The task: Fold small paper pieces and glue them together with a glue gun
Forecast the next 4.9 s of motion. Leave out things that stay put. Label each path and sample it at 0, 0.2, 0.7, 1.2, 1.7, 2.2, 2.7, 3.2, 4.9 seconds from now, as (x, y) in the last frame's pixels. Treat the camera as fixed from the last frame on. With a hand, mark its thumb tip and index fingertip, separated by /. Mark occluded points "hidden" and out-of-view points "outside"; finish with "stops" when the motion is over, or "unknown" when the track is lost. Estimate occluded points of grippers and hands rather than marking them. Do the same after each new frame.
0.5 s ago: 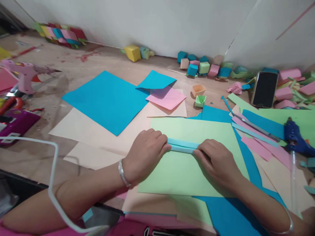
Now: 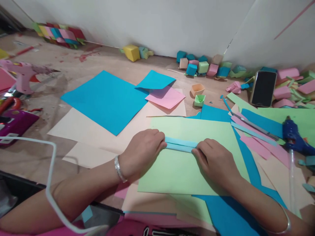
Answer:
left hand: (165, 143)/(159, 147) (166, 143)/(160, 147) (165, 143)/(160, 146) (169, 144)/(167, 149) (167, 152)/(163, 158) (147, 142)/(148, 154) (173, 145)/(173, 147) (176, 153)/(169, 152) (174, 147)/(176, 146)
right hand: (195, 149)/(201, 156) (195, 149)/(201, 156) (198, 150)/(201, 153) (200, 154)/(192, 151) (207, 162)/(196, 155) (215, 166)/(209, 175) (205, 154)/(199, 152) (202, 153)/(197, 148) unknown

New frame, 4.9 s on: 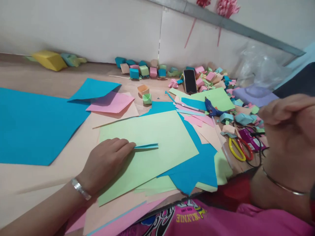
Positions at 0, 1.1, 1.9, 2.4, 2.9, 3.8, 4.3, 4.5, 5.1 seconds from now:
light blue paper strip: (139, 147) (140, 146) (139, 147) (141, 145) (141, 154) (142, 157) (152, 155) (143, 152) (153, 158)
long translucent glue stick: (220, 138) hidden (227, 137) (239, 133) (225, 132) stops
left hand: (129, 149)/(133, 147) (130, 148)/(132, 145) (130, 150)/(132, 146) (131, 151)/(134, 145) (134, 154)/(135, 154) (133, 163)/(135, 163) (144, 159)/(138, 167) (122, 152)/(117, 161) (148, 161)/(145, 173)

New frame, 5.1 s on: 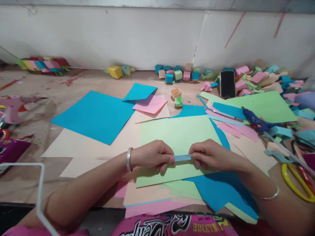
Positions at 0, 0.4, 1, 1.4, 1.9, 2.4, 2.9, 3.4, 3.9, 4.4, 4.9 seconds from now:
light blue paper strip: (182, 158) (177, 163) (178, 135) (172, 143) (172, 143) (172, 143) (171, 140) (170, 137) (173, 136) (174, 132) (178, 131)
left hand: (177, 160)/(173, 170) (176, 164)/(169, 172) (177, 147)/(178, 142) (179, 147)/(178, 150) (179, 148)/(178, 152) (179, 148)/(177, 151) (184, 158)/(180, 150) (183, 157)/(180, 150) (182, 156)/(181, 152) (182, 156)/(179, 149) (182, 158)/(179, 153)
right hand: (194, 153)/(197, 163) (192, 164)/(182, 167) (192, 153)/(183, 153) (186, 160)/(176, 160) (184, 161)/(177, 162) (184, 163)/(178, 164) (184, 163)/(178, 163) (181, 160)/(180, 163) (181, 158)/(185, 159) (183, 156)/(182, 154) (183, 156)/(184, 157)

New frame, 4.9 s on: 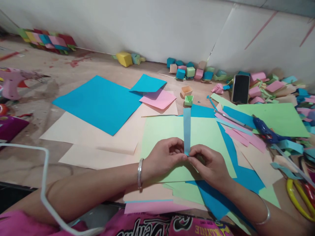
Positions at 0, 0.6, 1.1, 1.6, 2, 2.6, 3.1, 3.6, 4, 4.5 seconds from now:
light blue paper strip: (187, 131) (200, 141) (189, 132) (188, 131) (191, 131) (192, 135) (192, 134) (193, 138) (186, 133) (182, 138)
left hand: (190, 159)/(187, 154) (188, 161)/(189, 159) (188, 154)/(185, 161) (188, 155)/(180, 154) (188, 155)/(189, 155) (189, 153)/(190, 154) (189, 154)/(192, 157) (189, 157)/(192, 159) (194, 158)/(189, 159) (194, 156)/(187, 162)
right hand: (190, 158)/(191, 158) (188, 160)/(196, 154) (191, 160)/(196, 161) (193, 159)/(192, 160) (193, 156)/(192, 155) (195, 156)/(193, 154) (196, 157)/(193, 156) (198, 161)/(194, 159) (199, 162)/(192, 163) (197, 161)/(191, 162)

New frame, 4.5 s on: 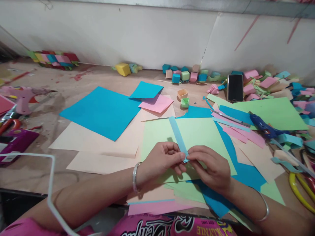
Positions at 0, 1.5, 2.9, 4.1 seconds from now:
light blue paper strip: (179, 139) (192, 136) (190, 137) (182, 145)
left hand: (191, 155)/(185, 161) (186, 157)/(184, 157) (188, 155)/(189, 157) (188, 156)/(182, 166)

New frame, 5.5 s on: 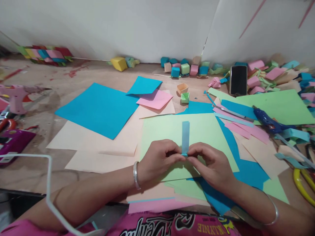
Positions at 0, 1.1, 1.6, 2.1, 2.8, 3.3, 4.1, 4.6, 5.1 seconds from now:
light blue paper strip: (186, 138) (185, 143) (186, 142) (191, 138) (185, 137) (191, 136) (185, 146) (185, 147) (185, 141)
left hand: (187, 157)/(180, 160) (188, 157)/(184, 161) (190, 161)/(183, 161) (188, 162)/(188, 159) (184, 157)/(185, 161) (186, 156)/(185, 157) (188, 155)/(186, 156) (185, 157)/(189, 160) (188, 149)/(184, 158)
right hand: (191, 158)/(190, 157) (193, 161)/(193, 166) (193, 161)/(193, 164) (193, 157)/(193, 157) (192, 158)/(188, 152) (193, 158)/(186, 149) (194, 157)/(188, 155) (193, 159)/(189, 159) (194, 158)/(187, 156)

